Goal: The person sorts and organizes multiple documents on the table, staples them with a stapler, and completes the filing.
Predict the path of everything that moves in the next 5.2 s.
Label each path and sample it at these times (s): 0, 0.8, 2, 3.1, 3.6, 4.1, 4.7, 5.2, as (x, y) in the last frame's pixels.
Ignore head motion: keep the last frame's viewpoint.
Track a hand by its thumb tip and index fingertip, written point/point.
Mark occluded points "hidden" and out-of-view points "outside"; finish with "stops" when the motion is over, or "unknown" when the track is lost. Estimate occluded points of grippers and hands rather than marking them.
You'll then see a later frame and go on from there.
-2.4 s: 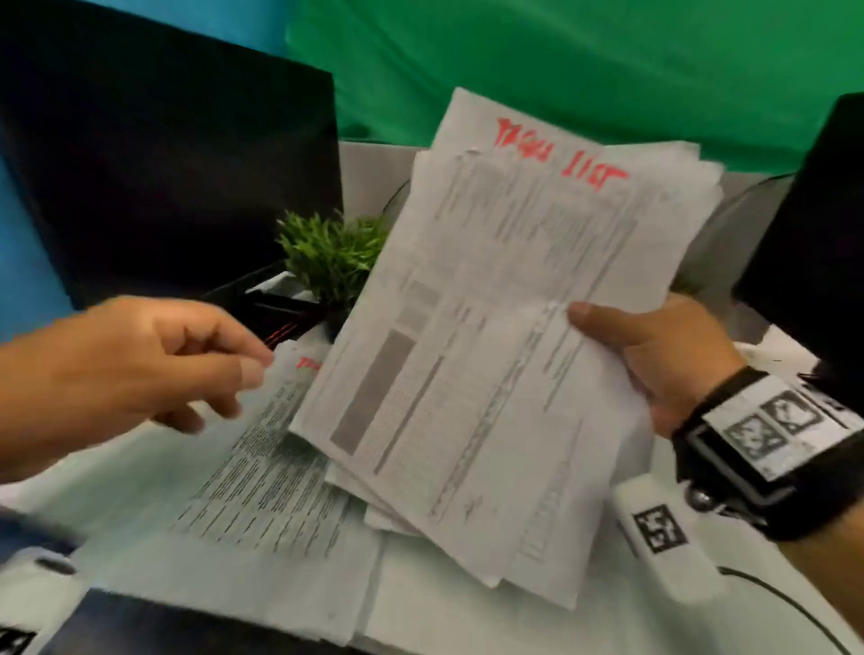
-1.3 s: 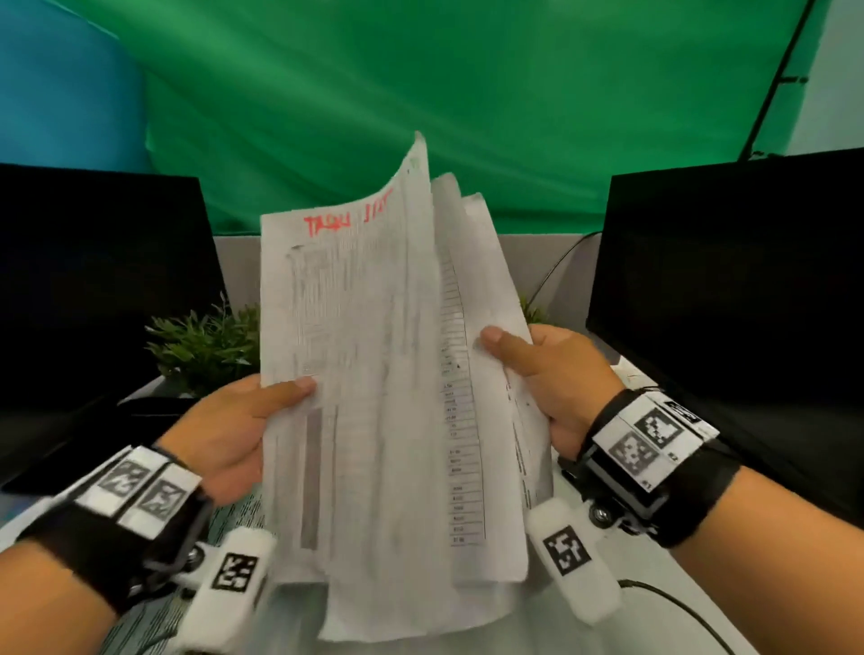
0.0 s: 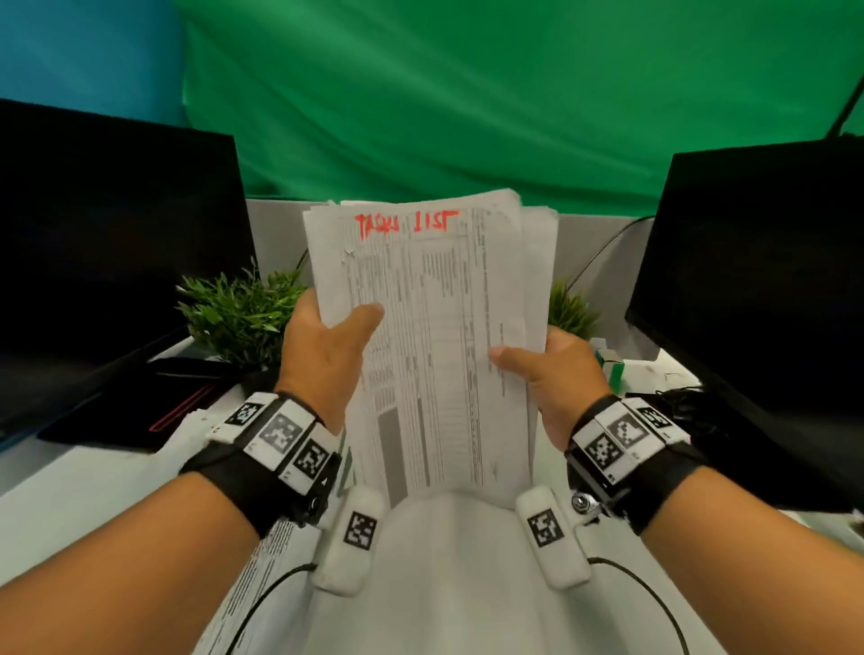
sheaf of printed papers with red TASKS LIST heading: (432, 348) (441, 347) (427, 362) (456, 403) (342, 379) (344, 453) (280, 481) (220, 568)
black stapler: hidden hidden (611, 400) (620, 201) (570, 426) (549, 448) (536, 449) (524, 449)
left hand: (374, 308)/(364, 285) (392, 332)/(394, 305) (393, 309)/(400, 293) (424, 335)/(440, 320) (311, 319)/(297, 322) (320, 393)/(330, 372) (209, 398)/(209, 392) (147, 534)/(110, 530)
right hand: (493, 353)/(496, 330) (494, 342)/(497, 313) (580, 379)/(598, 380) (596, 134)/(600, 187) (549, 401)/(562, 406) (521, 423)/(560, 420) (351, 455)/(338, 442) (265, 581)/(295, 558)

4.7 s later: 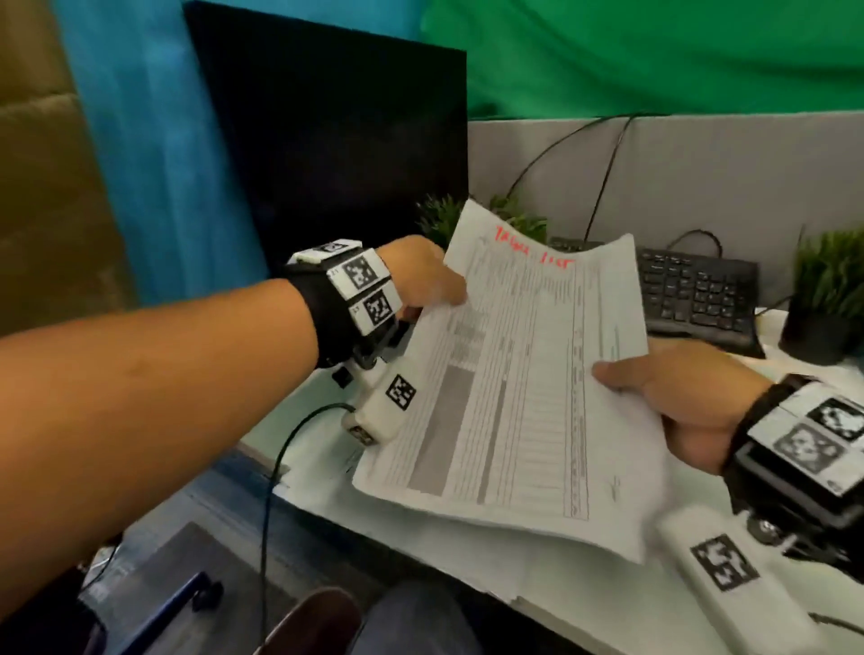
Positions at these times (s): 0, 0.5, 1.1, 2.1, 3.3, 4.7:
sheaf of printed papers with red TASKS LIST heading: (520, 385) (460, 445) (475, 453) (629, 245) (671, 210) (725, 424)
left hand: (467, 299)/(459, 295) (404, 404)/(377, 394) (418, 389)/(402, 394) (514, 236)/(529, 233) (531, 207)/(527, 217) (576, 394)/(577, 344)
right hand: (595, 375)/(576, 362) (505, 466)/(526, 456) (536, 500)/(562, 478) (712, 221)/(717, 205) outside outside

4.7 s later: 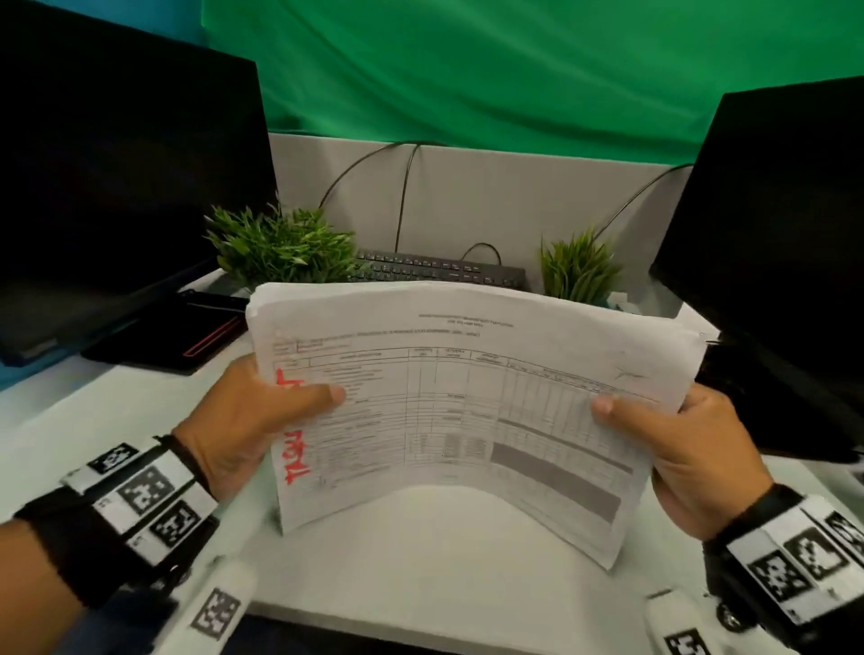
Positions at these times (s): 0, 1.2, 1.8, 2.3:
sheaf of printed papers with red TASKS LIST heading: (466, 405) (418, 242) (394, 458) (399, 452)
right hand: (606, 405)/(598, 363) (524, 272)/(511, 266) (538, 456)/(537, 401) (564, 389)/(557, 355)

